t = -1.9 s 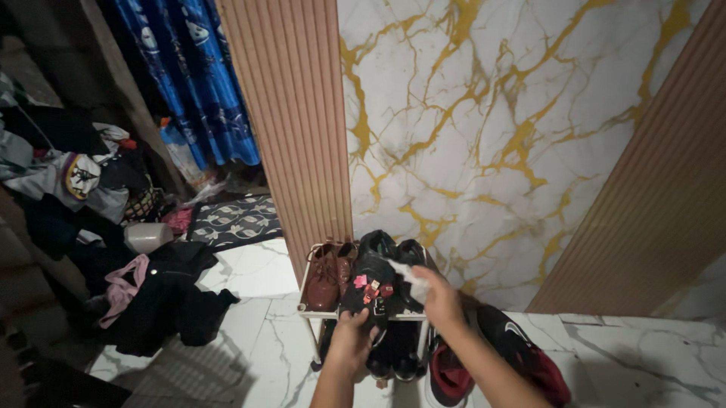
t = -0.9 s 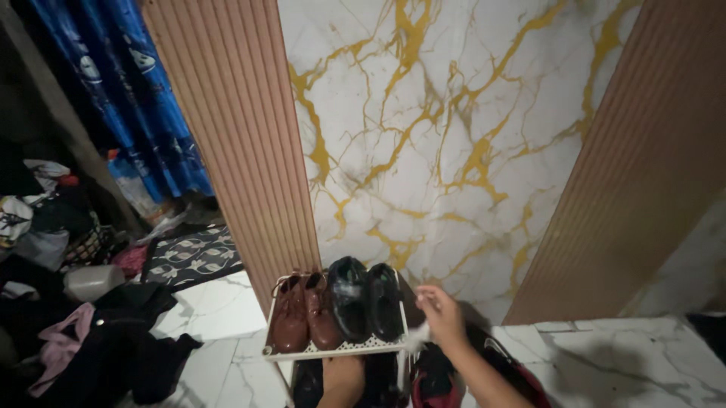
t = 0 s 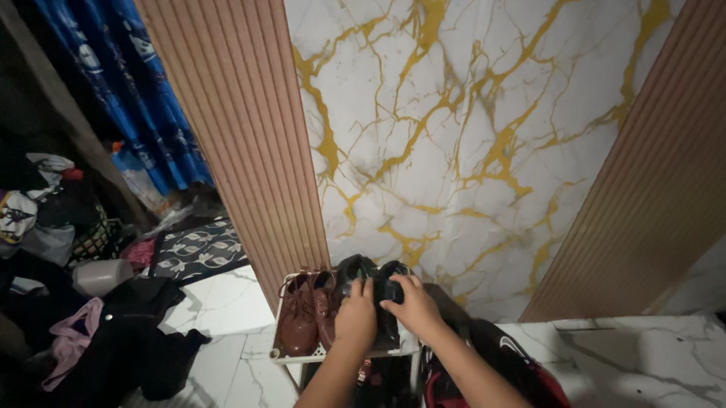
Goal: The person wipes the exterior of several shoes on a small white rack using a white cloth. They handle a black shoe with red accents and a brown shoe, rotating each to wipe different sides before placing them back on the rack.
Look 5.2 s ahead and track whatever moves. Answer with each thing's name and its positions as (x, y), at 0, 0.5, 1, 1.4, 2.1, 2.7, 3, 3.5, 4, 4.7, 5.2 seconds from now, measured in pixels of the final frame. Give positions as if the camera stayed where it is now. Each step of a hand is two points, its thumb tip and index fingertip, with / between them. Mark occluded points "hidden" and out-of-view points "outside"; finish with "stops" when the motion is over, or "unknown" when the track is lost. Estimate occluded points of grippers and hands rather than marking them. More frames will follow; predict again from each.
white cloth: (406, 333) hidden hidden hidden hidden (409, 300) (391, 312) (362, 333) (333, 353) (336, 342) (350, 349)
black leather shoe with green insole: (392, 290) (384, 279) (378, 279) (386, 274) (388, 278) (389, 287) (390, 287) (393, 297) stops
brown lace-up shoe: (297, 317) (297, 317) (290, 305) (291, 299) (282, 306) (286, 315) stops
brown lace-up shoe: (324, 308) (324, 308) (320, 301) (325, 301) (316, 288) (322, 300) stops
left hand: (373, 305)/(369, 279) (358, 299)/(354, 274) (326, 308)/(320, 277) (323, 307)/(315, 286) (330, 312)/(315, 277) (340, 322)/(336, 302) (292, 336)/(278, 316) (297, 341)/(278, 315) stops
right hand: (384, 305)/(394, 277) (382, 302)/(388, 276) (365, 317)/(375, 269) (366, 312)/(373, 270) (369, 309)/(377, 273) (401, 303)/(411, 273) (371, 341)/(367, 337) (339, 355)/(327, 350) (330, 356)/(337, 358) (324, 382)/(331, 352) (348, 379)/(355, 362)

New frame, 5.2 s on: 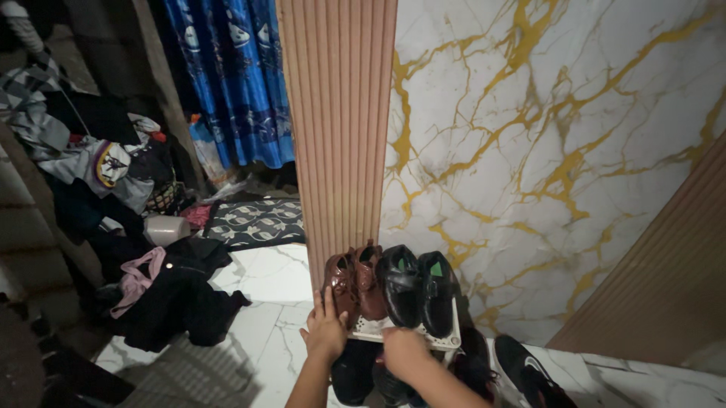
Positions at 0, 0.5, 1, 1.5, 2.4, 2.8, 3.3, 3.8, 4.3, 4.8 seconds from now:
white cloth: (389, 331) (418, 333) (416, 315) (447, 333) (451, 338) (456, 330) (447, 332) (469, 303) (450, 304) (455, 300)
right hand: (385, 357)/(392, 344) (417, 353)/(416, 348) (432, 320)/(425, 310) (465, 342)/(455, 339) (455, 342)/(453, 344) (465, 337)/(461, 335) (454, 344)/(455, 341) (468, 316)/(474, 322) (454, 317)/(453, 312) (454, 305)/(461, 301)

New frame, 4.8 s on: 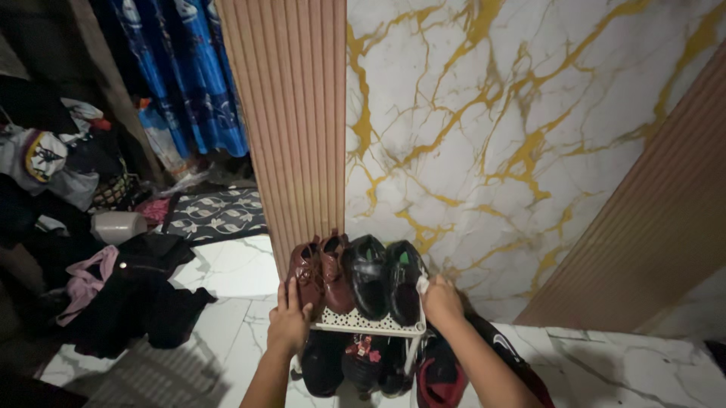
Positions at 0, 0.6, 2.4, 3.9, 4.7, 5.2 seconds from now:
white cloth: (423, 284) (414, 315) (493, 337) (519, 282) (402, 292) (413, 285)
black Nike sneaker with red lining: (439, 372) (439, 372) (453, 351) (444, 317) (332, 277) (357, 280)
left hand: (309, 304)/(290, 278) (309, 302)/(292, 276) (436, 369)/(449, 363) (419, 367)/(418, 361) (327, 308)/(301, 286) (367, 341)/(317, 297)
right hand: (423, 290)/(430, 285) (425, 325)/(426, 328) (496, 331)/(497, 315) (535, 283)/(541, 271) (410, 298)/(416, 278) (418, 293)/(426, 273)

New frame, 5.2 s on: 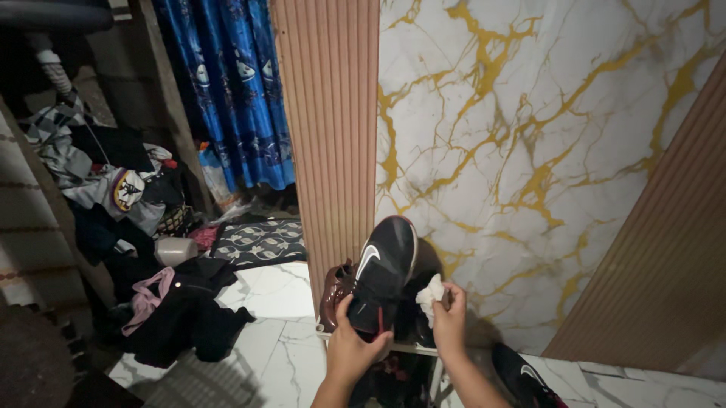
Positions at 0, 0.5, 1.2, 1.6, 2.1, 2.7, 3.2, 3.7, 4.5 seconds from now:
white cloth: (430, 296) (411, 280) (386, 295) (384, 340) (387, 270) (380, 310) (379, 370) (381, 316) (406, 332)
black Nike sneaker with red lining: (380, 280) (356, 276) (363, 273) (369, 276) (360, 274) (360, 275) (357, 274) (359, 274) (364, 279)
left hand: (387, 333)/(347, 295) (362, 312)/(342, 308) (372, 307)/(353, 303) (374, 303)/(355, 301) (367, 303)/(349, 304) (368, 301)/(351, 303) (361, 297)/(347, 300) (367, 298)/(352, 303) (373, 300)/(356, 306)
right hand: (434, 303)/(441, 285) (413, 283)/(421, 274) (390, 316)/(385, 299) (399, 354)/(388, 340) (399, 282)/(395, 264) (382, 339)/(375, 317) (398, 358)/(384, 347) (387, 317)/(383, 297) (416, 339)/(407, 326)

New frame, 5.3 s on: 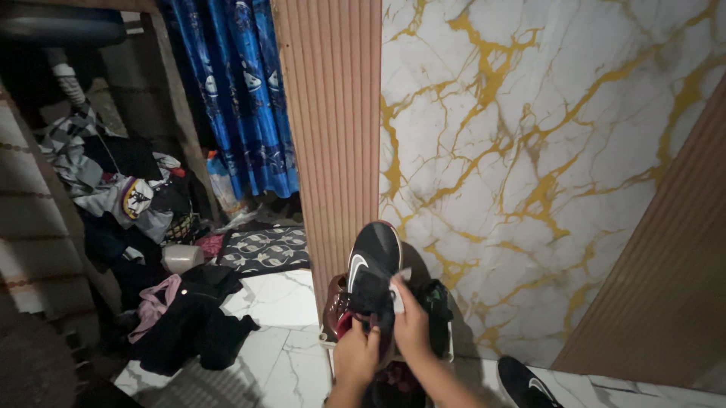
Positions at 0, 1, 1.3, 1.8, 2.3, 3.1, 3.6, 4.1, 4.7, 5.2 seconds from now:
white cloth: (399, 289) (382, 231) (377, 267) (391, 222) (356, 275) (408, 257) (422, 226) (376, 289) (382, 230) (393, 246)
black Nike sneaker with red lining: (371, 282) (376, 291) (379, 287) (382, 295) (385, 282) (386, 290) (383, 280) (354, 279) (361, 280) (360, 281)
left hand: (376, 328)/(364, 314) (394, 343)/(370, 323) (396, 342)/(369, 333) (400, 349)/(377, 337) (402, 351)/(379, 336) (397, 347)/(373, 324) (380, 333)/(365, 316) (355, 317)/(345, 309) (359, 324)/(348, 309) (361, 322)/(349, 310)
right hand: (404, 308)/(397, 281) (390, 253)/(379, 237) (378, 288)/(366, 279) (390, 248)/(380, 231) (355, 299)/(352, 297) (411, 294)/(400, 269) (423, 247)/(416, 229) (387, 313)/(374, 295) (394, 248)/(393, 220) (396, 277)/(390, 247)

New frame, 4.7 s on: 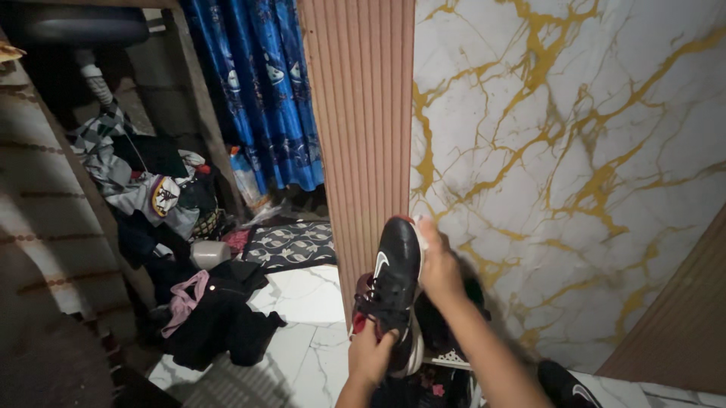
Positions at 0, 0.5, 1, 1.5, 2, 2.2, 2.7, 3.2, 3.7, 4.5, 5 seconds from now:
white cloth: (419, 232) (430, 249) (405, 301) (412, 331) (427, 291) (407, 268) (431, 249) (429, 317) (493, 289) (450, 266) (400, 297)
black Nike sneaker with red lining: (395, 284) (394, 286) (375, 287) (374, 289) (367, 295) (375, 290) (398, 286) (394, 278) (412, 296) (401, 312) (409, 303)
left hand: (394, 332)/(381, 315) (395, 329)/(382, 316) (378, 323)/(370, 314) (372, 319)/(369, 312) (364, 319)/(363, 315) (375, 321)/(369, 314) (405, 331)/(389, 322) (402, 316)/(382, 303) (430, 363)/(428, 342) (419, 350)/(413, 325) (421, 343)/(408, 325)
right hand: (431, 252)/(431, 222) (433, 282)/(427, 250) (407, 327)/(399, 302) (427, 361)/(408, 338) (445, 312)/(438, 282) (424, 289)/(415, 261) (438, 276)/(431, 250) (446, 324)/(443, 298) (505, 303)/(511, 278) (463, 281)/(459, 262) (410, 319)/(393, 312)

